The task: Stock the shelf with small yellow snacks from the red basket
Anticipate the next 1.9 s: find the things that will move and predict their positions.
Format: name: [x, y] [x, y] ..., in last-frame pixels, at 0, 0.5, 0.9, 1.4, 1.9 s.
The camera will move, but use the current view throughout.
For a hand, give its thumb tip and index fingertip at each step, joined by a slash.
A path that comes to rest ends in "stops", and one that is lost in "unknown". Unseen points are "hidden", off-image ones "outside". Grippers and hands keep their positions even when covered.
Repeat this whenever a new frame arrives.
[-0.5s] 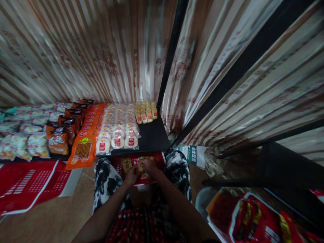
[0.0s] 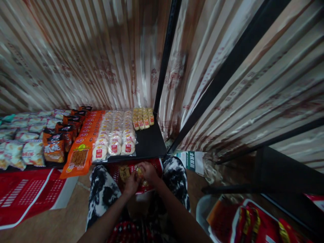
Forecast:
small yellow snack pack with red label: [139, 172] [142, 168] [144, 160] [147, 149] [147, 144]
right hand: [142, 167]/[138, 167] [147, 166]/[146, 163] [150, 160]/[149, 158] [153, 156]/[151, 148] unknown

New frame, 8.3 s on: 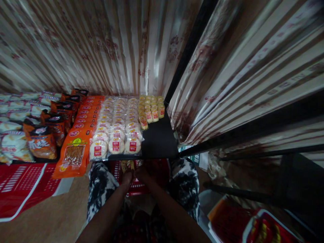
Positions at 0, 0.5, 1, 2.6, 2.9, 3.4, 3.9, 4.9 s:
small yellow snack pack with red label: hidden hidden [135, 174] [151, 168] [153, 163] [158, 153] [158, 141] [155, 124]
left hand: [134, 167]/[134, 168] [133, 170]/[133, 174] [134, 170]/[136, 172] unknown

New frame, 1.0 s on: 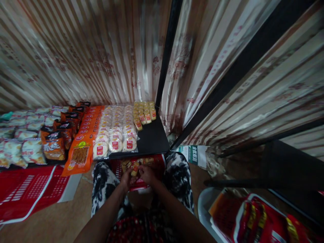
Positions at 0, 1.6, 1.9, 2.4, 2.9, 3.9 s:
small yellow snack pack with red label: [134, 171] [146, 161] [147, 156] [151, 147] [150, 138] [148, 124]
right hand: [141, 171]/[137, 171] [149, 168]/[148, 161] [151, 162]/[150, 156] [154, 151]/[153, 144] [153, 142]/[154, 136] [151, 127]/[151, 124]

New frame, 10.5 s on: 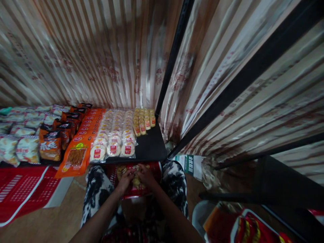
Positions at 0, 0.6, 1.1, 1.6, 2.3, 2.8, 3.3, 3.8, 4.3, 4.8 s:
small yellow snack pack with red label: [135, 173] [137, 176] [139, 171] [140, 168] [143, 169] [147, 148] [151, 136] [151, 130] [149, 128] [148, 127]
left hand: [136, 175]/[137, 171] [139, 173]/[140, 173] [140, 177]/[140, 168] [140, 169]/[139, 161] [141, 164]/[139, 162] [147, 151]/[145, 145] [150, 144]/[150, 137] [149, 140]/[150, 133] [148, 139]/[149, 132] [146, 139]/[147, 132]
right hand: [138, 173]/[137, 166] [142, 169]/[139, 173] [146, 168]/[143, 159] [145, 168]/[144, 164] [143, 172]/[140, 163] [149, 152]/[150, 144] [151, 140]/[153, 135] [151, 133]/[153, 130] [151, 133]/[151, 128] [151, 132]/[150, 131]

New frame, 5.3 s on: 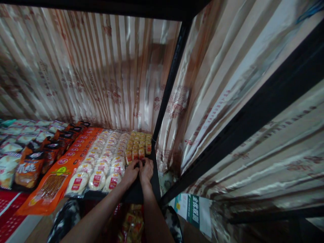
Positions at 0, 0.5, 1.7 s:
left hand: [136, 170]/[140, 161] [137, 176]/[141, 167] [131, 196]/[136, 186]
right hand: [142, 162]/[142, 160] [142, 165]/[141, 162] [141, 179]/[138, 173]

